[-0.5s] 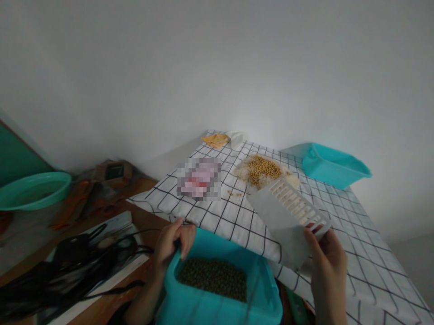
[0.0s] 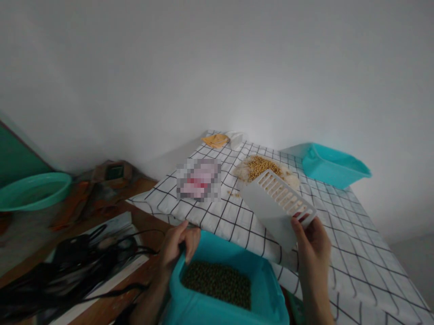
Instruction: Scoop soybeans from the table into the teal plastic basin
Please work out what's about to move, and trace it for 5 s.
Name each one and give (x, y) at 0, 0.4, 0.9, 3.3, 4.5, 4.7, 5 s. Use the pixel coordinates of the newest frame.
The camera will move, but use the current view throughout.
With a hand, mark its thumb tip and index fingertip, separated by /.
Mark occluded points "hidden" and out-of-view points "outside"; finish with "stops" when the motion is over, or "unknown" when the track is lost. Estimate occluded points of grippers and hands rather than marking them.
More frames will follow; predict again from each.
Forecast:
white slotted plastic scraper: (278, 207) (272, 202) (271, 202) (274, 208) (258, 192) (256, 194) (253, 197)
right hand: (294, 218)/(294, 216) (289, 216)/(290, 211) (288, 215)/(288, 211) (291, 219)/(291, 215) (274, 200)/(273, 193) stops

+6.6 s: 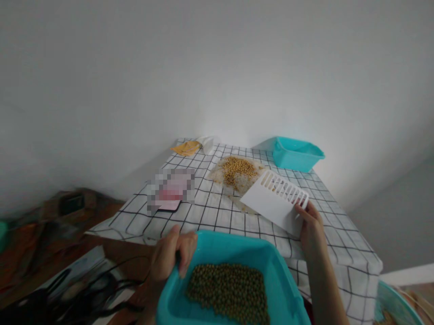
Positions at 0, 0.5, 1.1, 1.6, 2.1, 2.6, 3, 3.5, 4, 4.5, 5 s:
white slotted plastic scraper: (277, 200) (273, 199) (298, 192) (294, 192) (289, 191) (281, 185) (285, 188) (273, 193) (272, 193) (266, 196) (265, 195)
teal plastic basin with soybeans: (229, 283) (243, 289) (242, 275) (242, 270) (242, 271) (241, 271) (241, 273) (242, 279) (243, 285) stops
left hand: (177, 227)/(180, 278) (187, 233)/(196, 285) (189, 233)/(194, 280) (187, 235)/(194, 281) (187, 235)/(194, 281) (189, 235)/(195, 281) (188, 234)/(196, 283) (189, 235)/(197, 282) (188, 235)/(198, 286) (189, 235)/(200, 287) (188, 237)/(198, 289)
right hand: (294, 205)/(293, 198) (293, 204)/(291, 197) (310, 204)/(310, 203) (294, 205)/(299, 200) (285, 203)/(287, 202) (282, 203)/(285, 200) (294, 205)/(295, 202) (288, 205)/(286, 199) (289, 206)/(287, 199) (285, 207)/(283, 200) (286, 207)/(283, 199)

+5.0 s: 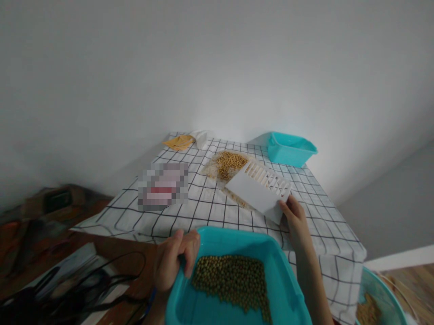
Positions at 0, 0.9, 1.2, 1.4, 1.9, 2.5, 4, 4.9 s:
white slotted plastic scraper: (259, 190) (256, 192) (258, 192) (257, 193) (254, 195) (246, 201) (265, 183) (281, 165)
teal plastic basin with soybeans: (236, 279) (236, 282) (221, 282) (222, 283) (223, 283) (223, 285) (224, 287) (223, 250)
left hand: (180, 232)/(190, 283) (179, 231)/(187, 281) (168, 229)/(173, 280) (167, 228)/(172, 277) (168, 228)/(171, 278) (168, 228)/(171, 279) (168, 229)/(172, 280) (168, 227)/(169, 277)
right hand: (279, 201)/(276, 194) (276, 203)/(273, 195) (277, 203)/(273, 196) (276, 203)/(273, 197) (274, 205)/(270, 201) (268, 208)/(263, 203) (283, 200)/(280, 190) (287, 177)/(287, 173)

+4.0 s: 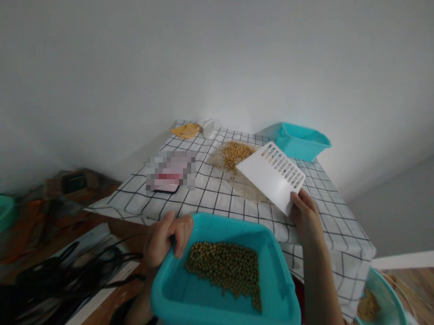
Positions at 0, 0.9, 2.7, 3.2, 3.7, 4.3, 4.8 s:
white slotted plastic scraper: (272, 175) (290, 157) hidden (263, 148) (262, 149) stops
teal plastic basin with soybeans: (226, 273) (226, 238) (224, 242) (224, 243) (224, 243) stops
left hand: (172, 213)/(175, 262) (173, 212)/(173, 258) (172, 214)/(175, 252) (173, 213)/(175, 253) (172, 212)/(172, 258) (175, 215)/(178, 258) (173, 213)/(176, 254)
right hand: (290, 193)/(287, 183) (296, 169)/(295, 166) unknown

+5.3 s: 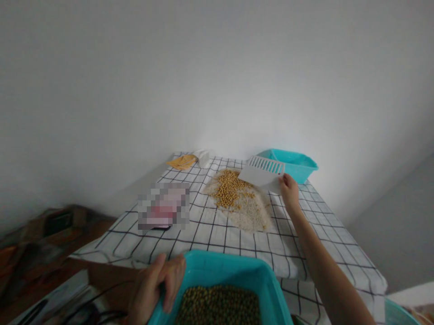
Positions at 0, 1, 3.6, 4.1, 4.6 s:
white slotted plastic scraper: (263, 173) (261, 172) (255, 177) (261, 172) (256, 176)
teal plastic basin with soybeans: (221, 291) (220, 291) hidden (219, 290) (205, 289)
right hand: (280, 179)/(276, 179) (278, 178)/(275, 176) (269, 181)/(267, 180) (277, 178)/(274, 176) (269, 180)/(267, 179)

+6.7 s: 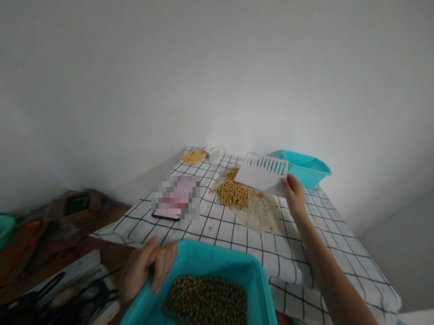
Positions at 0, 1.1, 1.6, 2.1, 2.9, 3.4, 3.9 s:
white slotted plastic scraper: (263, 172) (257, 179) (257, 178) (254, 182) (247, 180) (245, 181) (235, 185)
teal plastic basin with soybeans: (205, 286) (202, 292) (202, 293) (203, 294) stops
left hand: (159, 237)/(154, 286) (156, 239)/(155, 291) (156, 239)/(154, 294) stops
right hand: (282, 179)/(279, 177) (276, 182)/(273, 179) (275, 182)/(274, 180) (273, 185)/(271, 185) (266, 188)/(264, 184) (265, 188)/(265, 186) (254, 190)/(254, 189)

